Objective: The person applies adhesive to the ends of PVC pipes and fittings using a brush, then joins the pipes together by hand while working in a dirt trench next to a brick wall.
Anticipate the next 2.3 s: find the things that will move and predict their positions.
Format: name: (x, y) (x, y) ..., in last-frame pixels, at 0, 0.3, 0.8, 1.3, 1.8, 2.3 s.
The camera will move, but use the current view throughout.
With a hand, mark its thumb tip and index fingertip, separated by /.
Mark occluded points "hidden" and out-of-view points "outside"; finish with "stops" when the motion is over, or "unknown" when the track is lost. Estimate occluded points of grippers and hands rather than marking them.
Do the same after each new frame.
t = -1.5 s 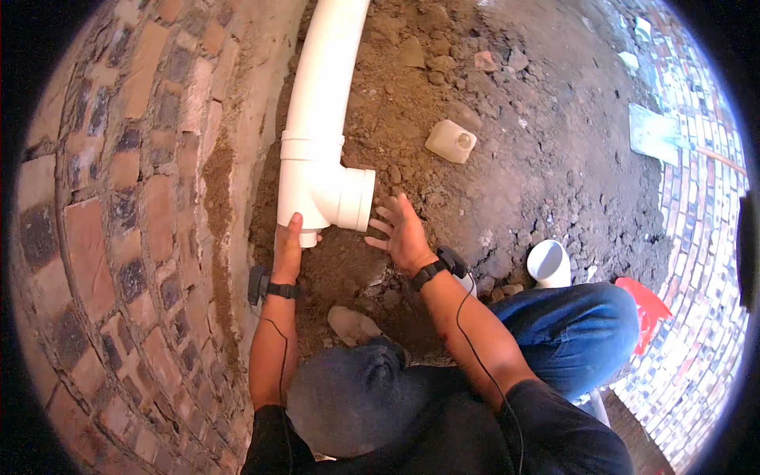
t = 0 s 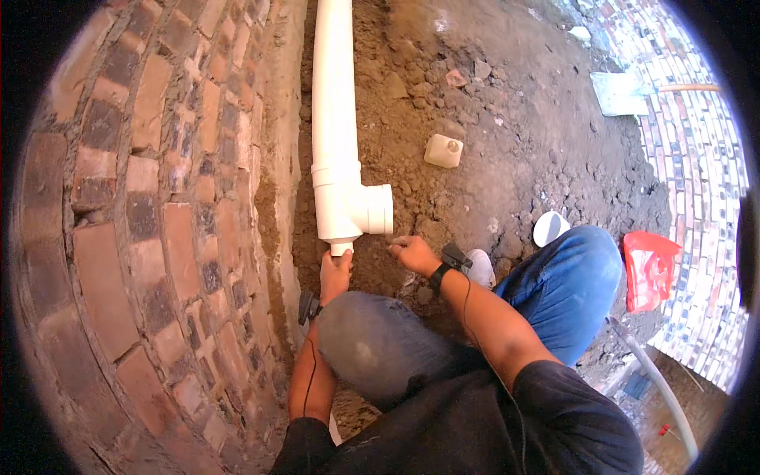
left hand: (350, 246)/(338, 246) (354, 244)/(339, 246) (334, 244)/(340, 245) (343, 222)/(344, 221) (342, 224)/(339, 225) (344, 225)/(335, 226)
right hand: (390, 243)/(393, 243) (397, 243)/(400, 244) (386, 241)/(394, 233) (384, 203)/(393, 198) (381, 201)/(383, 200) (381, 201)/(380, 198)

